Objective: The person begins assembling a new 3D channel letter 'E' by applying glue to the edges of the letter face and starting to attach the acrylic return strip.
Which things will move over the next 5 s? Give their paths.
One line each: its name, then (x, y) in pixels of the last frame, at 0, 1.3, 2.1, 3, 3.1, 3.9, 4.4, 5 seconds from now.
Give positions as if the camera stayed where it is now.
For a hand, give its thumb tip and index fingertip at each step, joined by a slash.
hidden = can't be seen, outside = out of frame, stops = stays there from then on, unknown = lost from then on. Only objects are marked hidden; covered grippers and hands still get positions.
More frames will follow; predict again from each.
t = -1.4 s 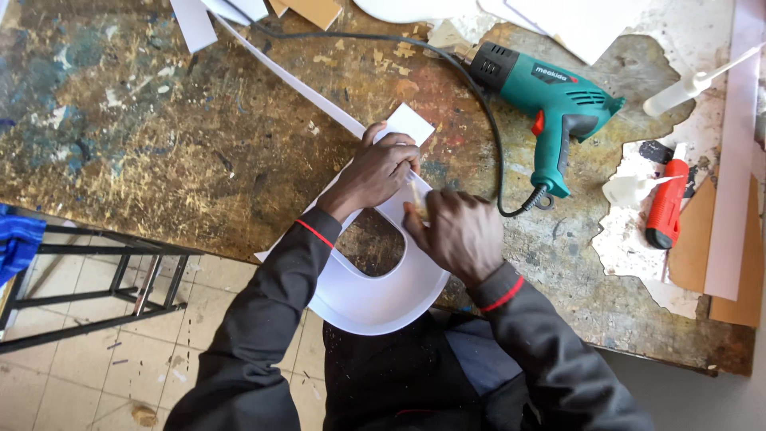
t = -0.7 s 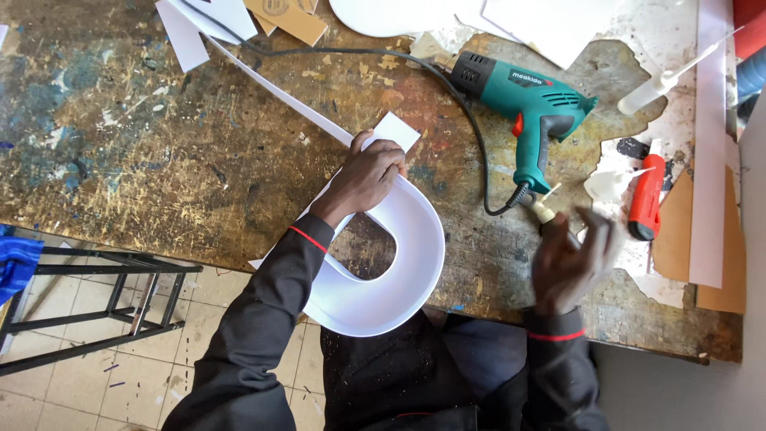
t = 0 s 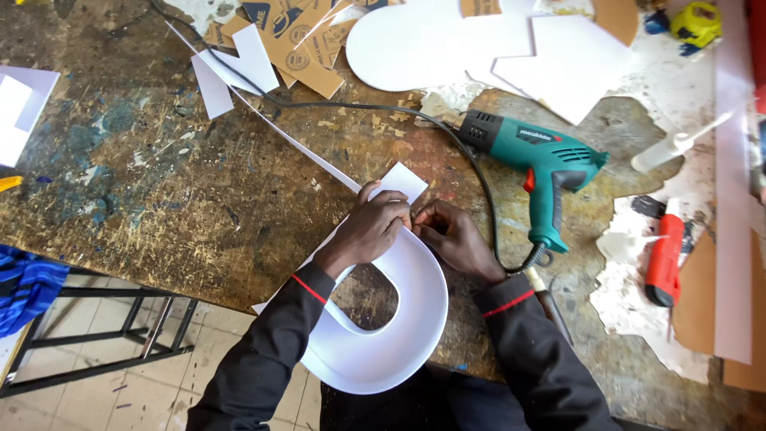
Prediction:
teal heat gun: (539, 151) (539, 151) (539, 151) (744, 245) (734, 279) (654, 291) (672, 275) (625, 264)
white acrylic channel letter with return strip: (389, 314) (412, 270) (390, 304) (387, 302) (386, 303) (385, 307) stops
right hand: (414, 230)/(413, 221) (454, 200)/(450, 186) (445, 225)/(435, 210) (642, 316)/(661, 256) (645, 337)/(657, 305) (708, 312)/(679, 281) outside/(656, 295) (708, 330)/(704, 274)

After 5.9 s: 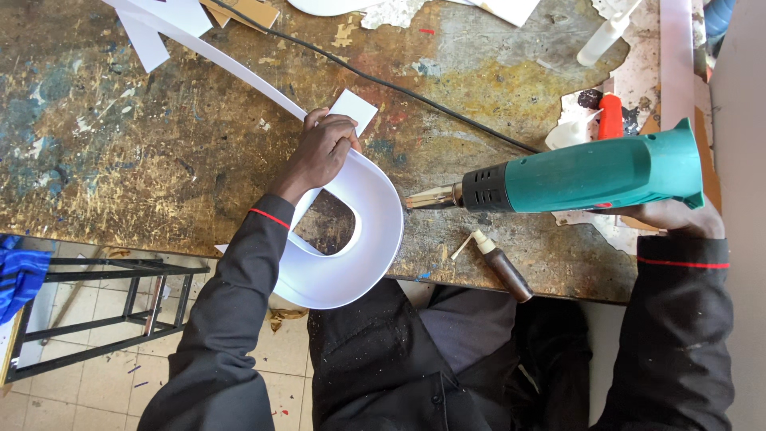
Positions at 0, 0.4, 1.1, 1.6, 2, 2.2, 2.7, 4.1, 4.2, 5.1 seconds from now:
teal heat gun: (574, 176) (573, 168) (566, 160) (557, 142) (571, 162) (572, 141) (573, 117) (437, 117) stops
right hand: (755, 130)/(699, 117) (646, 132)/(611, 121) (620, 141)/(588, 123) (571, 184)/(579, 114) (595, 198)/(601, 120) (582, 187)/(579, 149) (579, 170)/(583, 153) (478, 171)/(475, 119) (480, 178)/(485, 127) (377, 268)/(380, 252)

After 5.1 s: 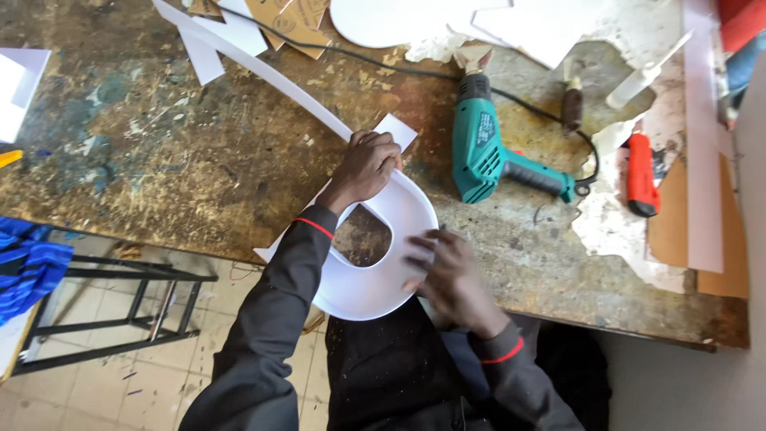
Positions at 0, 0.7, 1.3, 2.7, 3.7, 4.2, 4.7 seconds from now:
teal heat gun: (478, 144) (478, 144) (478, 144) (480, 143) (598, 230) (585, 239) (584, 198)
white acrylic channel letter with return strip: (383, 243) (406, 250) (400, 253) (377, 246) (368, 254) (374, 246) (376, 233)
left hand: (394, 162)/(396, 171) (404, 165)/(406, 174) (401, 179)/(411, 184) (390, 182)/(386, 183) (372, 176)/(385, 177) (364, 181)/(364, 179) (378, 219)/(375, 216)
right hand: (417, 282)/(418, 267) (456, 264)/(456, 265) (432, 273)/(423, 262) (510, 188)/(516, 154) (687, 207)/(646, 186) (633, 198)/(634, 209) (650, 151)/(655, 172)

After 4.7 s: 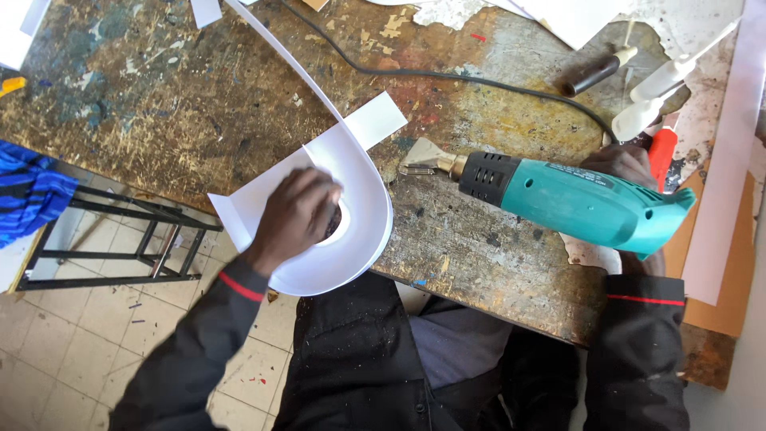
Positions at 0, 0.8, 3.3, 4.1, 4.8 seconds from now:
teal heat gun: (569, 201) (562, 207) (566, 233) (563, 231) (563, 205)
left hand: (336, 195)/(339, 191) (316, 161)/(320, 161) (312, 208)/(306, 210) (318, 224)/(321, 220) (299, 216)/(313, 213)
right hand: (651, 158)/(655, 183) (584, 214)/(583, 181) (613, 157)/(634, 190) (622, 163)/(638, 187) (638, 161)/(651, 179)

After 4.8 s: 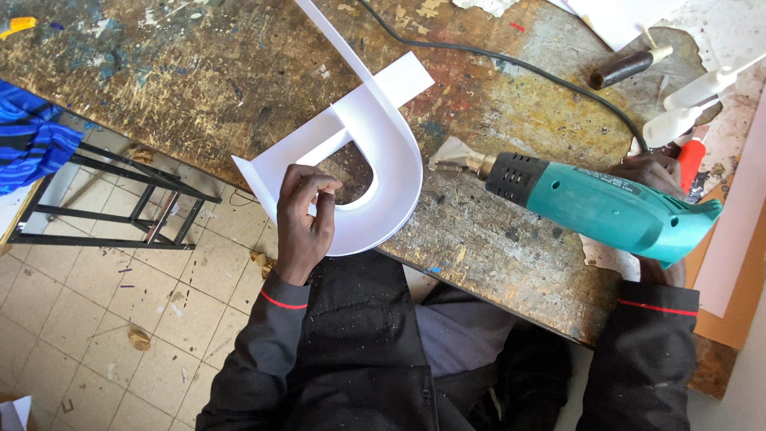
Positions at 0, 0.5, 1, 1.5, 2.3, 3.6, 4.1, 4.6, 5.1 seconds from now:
teal heat gun: (592, 206) (577, 195) (575, 195) (582, 203) (568, 190) (575, 201) (583, 194) (616, 61) (593, 77)
left hand: (327, 191)/(342, 189) (360, 195)/(363, 193) (359, 189)/(361, 187) (379, 189)/(383, 186) (390, 176)/(401, 163) (375, 119)/(402, 115) (358, 189)/(368, 180) (363, 202)/(365, 191) (366, 202)/(365, 197)
right hand: (674, 168)/(683, 188) (665, 154)/(669, 183) (662, 162)/(669, 177) (661, 165)/(669, 190) (668, 158)/(661, 189) (676, 161)/(675, 169) (667, 162)/(659, 168) (605, 114)/(630, 118) (595, 123)/(613, 131)

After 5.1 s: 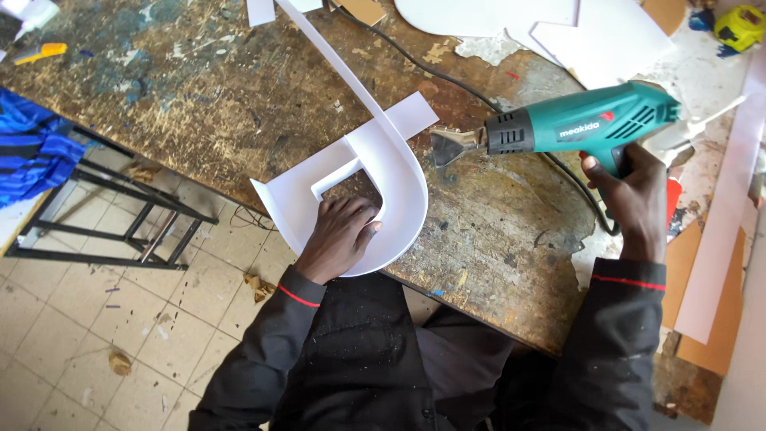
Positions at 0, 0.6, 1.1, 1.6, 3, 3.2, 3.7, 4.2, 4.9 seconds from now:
teal heat gun: (580, 121) (568, 133) (571, 134) (578, 136) (578, 140) (577, 136) (563, 143) (563, 143) (584, 124)
left hand: (377, 224)/(375, 220) (378, 219)/(376, 223) (378, 219)/(377, 222) (387, 216)/(378, 212) (363, 209)/(344, 243) (386, 236)/(369, 264) (371, 211)/(359, 187) (387, 223)/(359, 177) (397, 197)/(412, 177)
right hand: (583, 160)/(599, 167) (576, 170)/(591, 165) (580, 172)/(593, 157) (585, 173)/(602, 165) (587, 178)/(602, 169) (587, 175)/(599, 165) (579, 182)/(593, 175) (581, 183)/(595, 176) (587, 164)/(607, 170)

